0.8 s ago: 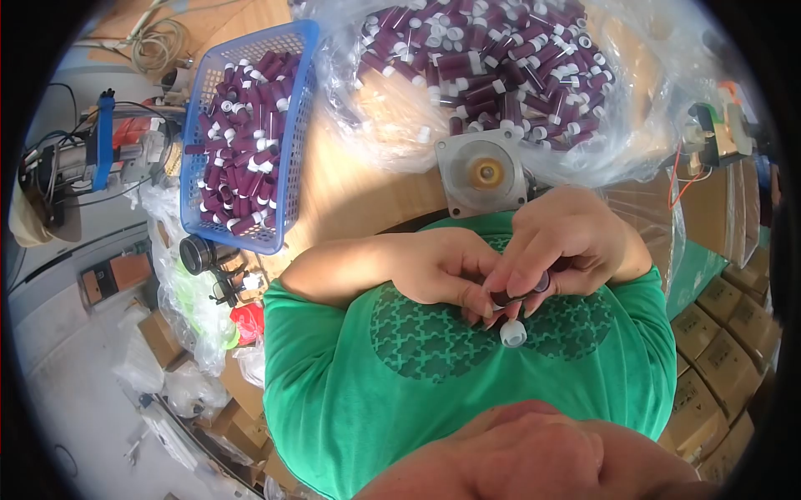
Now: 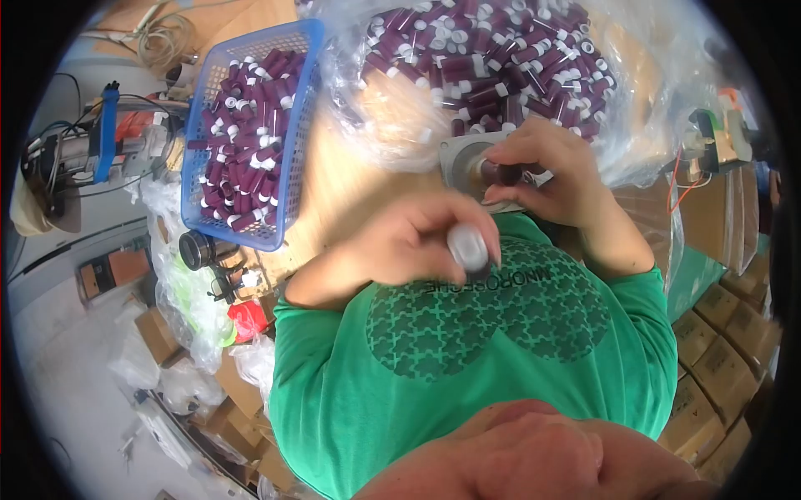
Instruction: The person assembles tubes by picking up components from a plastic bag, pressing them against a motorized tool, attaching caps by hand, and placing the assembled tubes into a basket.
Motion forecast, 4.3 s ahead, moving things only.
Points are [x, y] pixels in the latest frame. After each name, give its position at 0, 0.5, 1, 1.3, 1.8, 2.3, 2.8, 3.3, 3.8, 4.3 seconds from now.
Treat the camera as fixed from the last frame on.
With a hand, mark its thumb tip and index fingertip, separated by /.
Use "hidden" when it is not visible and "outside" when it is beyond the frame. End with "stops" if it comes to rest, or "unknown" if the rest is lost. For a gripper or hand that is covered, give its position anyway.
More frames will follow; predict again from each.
purple tube with white cap: [471, 252] [400, 142] [393, 70] [453, 67] [470, 197] [278, 145] hidden hidden hidden hidden
purple tube: [503, 174] [499, 171] [654, 205] hidden hidden hidden hidden hidden hidden hidden
purple tube with white cap: hidden hidden hidden hidden [500, 181] [290, 119] hidden hidden hidden hidden
purple tube with white cap: hidden hidden hidden [554, 89] [571, 101] [508, 177] [499, 175] hidden hidden hidden
purple tube with white cap: hidden hidden hidden hidden hidden hidden [464, 69] [437, 116] [447, 148] [437, 109]
purple tube with white cap: hidden hidden hidden hidden hidden hidden hidden [515, 89] [530, 155] [516, 172]
left hand: [464, 279]/[495, 245] [364, 127]/[400, 109] [418, 73]/[408, 62] [458, 77]/[450, 59] [502, 200]/[523, 165] [335, 126]/[292, 98] [465, 76]/[457, 62] [450, 126]/[447, 97] [482, 152]/[466, 137] [444, 117]/[433, 104]
right hand: [495, 199]/[493, 156] [486, 191]/[497, 153] [643, 220]/[643, 186] [553, 93]/[559, 80] [554, 101]/[560, 83] [484, 194]/[499, 167] [476, 196]/[491, 169] [517, 96]/[521, 76] [512, 172]/[527, 123] [495, 179]/[500, 150]

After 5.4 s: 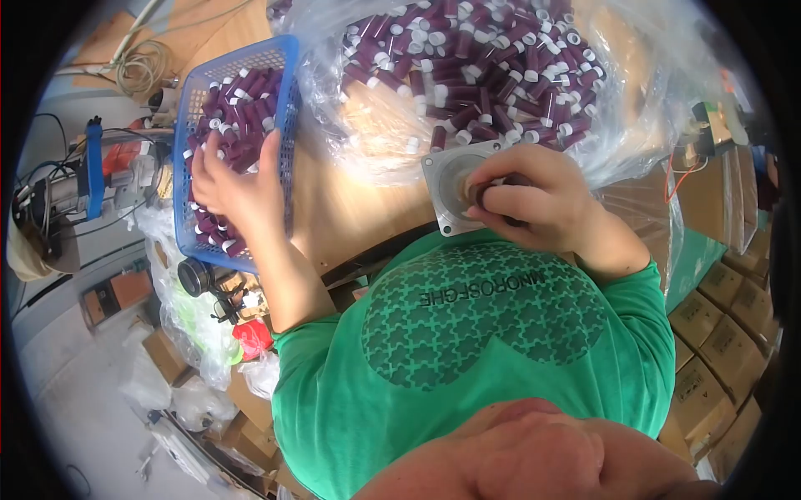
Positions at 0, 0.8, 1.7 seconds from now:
purple tube with white cap: hidden [511, 113] [501, 182]
left hand: [273, 133]/[218, 137] [461, 195]/[462, 149] [464, 103]/[455, 85]
right hand: [477, 208]/[485, 202] [497, 122]/[512, 99] [495, 172]/[489, 152]

